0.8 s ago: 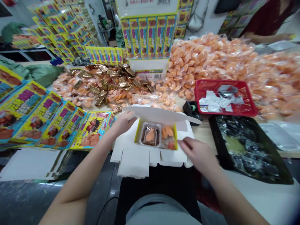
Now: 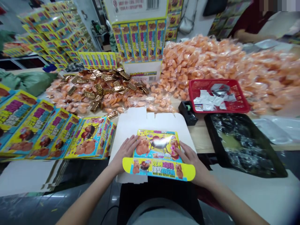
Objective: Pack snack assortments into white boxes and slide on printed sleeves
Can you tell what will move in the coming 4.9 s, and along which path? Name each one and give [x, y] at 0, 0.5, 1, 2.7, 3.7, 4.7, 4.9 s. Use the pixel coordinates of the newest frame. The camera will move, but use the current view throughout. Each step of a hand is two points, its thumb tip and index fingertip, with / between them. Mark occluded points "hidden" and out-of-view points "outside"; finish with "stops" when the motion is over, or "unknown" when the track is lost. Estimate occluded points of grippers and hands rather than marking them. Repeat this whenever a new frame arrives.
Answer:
yellow printed snack box with white interior: [158, 152] [153, 129] [153, 130] [159, 132] [158, 134] [157, 134] [160, 135]
left hand: [138, 158]/[140, 141] [142, 131]/[138, 121] [141, 134]/[137, 124] [158, 137]/[171, 124] [160, 139]/[166, 136] [169, 134]/[167, 127] [162, 141]/[162, 125]
right hand: [177, 165]/[174, 148] [180, 109]/[174, 108] [173, 108]/[173, 114] unknown

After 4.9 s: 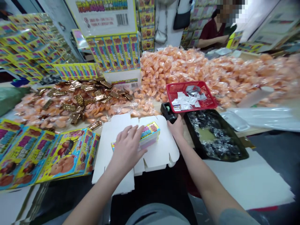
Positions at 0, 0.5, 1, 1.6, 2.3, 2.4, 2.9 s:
yellow printed snack box with white interior: [140, 139] [139, 137] [138, 136] [134, 139] [136, 138] [137, 138] [64, 142]
left hand: [142, 144]/[141, 129] [130, 145]/[131, 130] [129, 147]/[130, 138] [120, 157]/[125, 151] [131, 146]/[128, 141] [131, 146]/[129, 141] [65, 160]/[52, 148]
right hand: [168, 121]/[179, 114] [178, 116]/[179, 118] [180, 128]/[178, 130] [130, 145]/[137, 129] [135, 149]/[140, 132] [133, 151]/[135, 134] [130, 186]/[124, 174]

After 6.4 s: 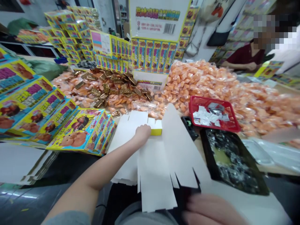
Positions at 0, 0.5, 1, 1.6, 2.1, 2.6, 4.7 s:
yellow printed snack box with white interior: [162, 156] [173, 143] [170, 141] [170, 140] [173, 141] [169, 138] [160, 130]
left hand: [150, 133]/[149, 132] [149, 133]/[146, 130] [144, 133]/[147, 127] [152, 169]/[155, 159] [152, 163]/[154, 160] [154, 158]/[156, 156] [166, 169]/[165, 169]
right hand: [187, 212]/[180, 189] [155, 129]/[152, 125] [162, 146]/[160, 138] [180, 166]/[183, 161] [183, 155]/[178, 153] [169, 168]/[170, 173] [176, 153]/[173, 157]

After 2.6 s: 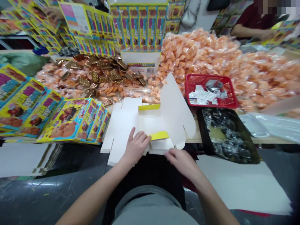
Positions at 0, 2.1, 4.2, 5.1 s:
yellow printed snack box with white interior: [162, 120] [151, 114] [144, 122] [139, 120]
wrapped wooden stick: hidden hidden [169, 128] [144, 120]
left hand: [147, 140]/[150, 138] [160, 148]/[159, 148] [148, 145]/[151, 140] [153, 138]/[152, 130]
right hand: [162, 147]/[163, 151] [171, 134]/[168, 137] [167, 130]/[162, 127] [249, 127]/[246, 128]

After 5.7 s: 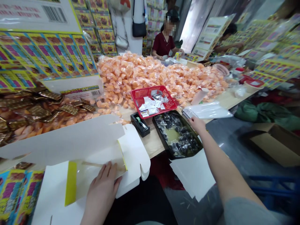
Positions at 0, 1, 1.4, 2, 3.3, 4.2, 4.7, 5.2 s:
small foil tray: [189, 115] [128, 172] [84, 172] [89, 169] [90, 169] [85, 173] stops
small silver sachet: hidden hidden hidden hidden [149, 109] [113, 153] stops
small red piece in clear wrapper: hidden hidden hidden hidden hidden [120, 157] [117, 162] hidden
left hand: [117, 175]/[115, 165] [129, 190]/[127, 185] [99, 181]/[98, 177] [100, 192]/[100, 175] [107, 183]/[104, 166] [117, 169]/[115, 162] [100, 174]/[102, 172] [93, 185]/[95, 179]
right hand: [188, 118]/[190, 121] [154, 133]/[152, 135] [170, 116]/[170, 118] [116, 168]/[118, 167] [150, 109]/[150, 109] [113, 161]/[108, 162] [113, 162]/[114, 159] [115, 156]/[111, 155]

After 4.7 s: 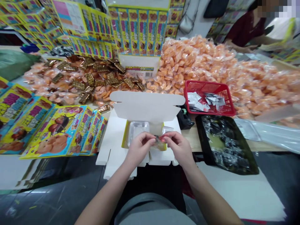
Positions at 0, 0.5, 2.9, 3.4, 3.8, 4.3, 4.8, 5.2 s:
orange snack in clear wrapper: hidden hidden hidden [99, 102] [118, 116] [140, 132] [141, 138] [139, 135]
orange snack in clear wrapper: hidden hidden hidden hidden hidden [186, 133] [154, 132] [156, 136]
small red piece in clear wrapper: [161, 139] hidden [153, 130] [153, 130] [153, 130] [153, 130] hidden hidden
left hand: [153, 140]/[153, 139] [142, 145]/[142, 142] [115, 93]/[111, 92] [105, 102]/[90, 95] unknown
right hand: [165, 136]/[164, 135] [158, 133]/[154, 131] [175, 93]/[175, 93] [168, 87]/[168, 88] unknown

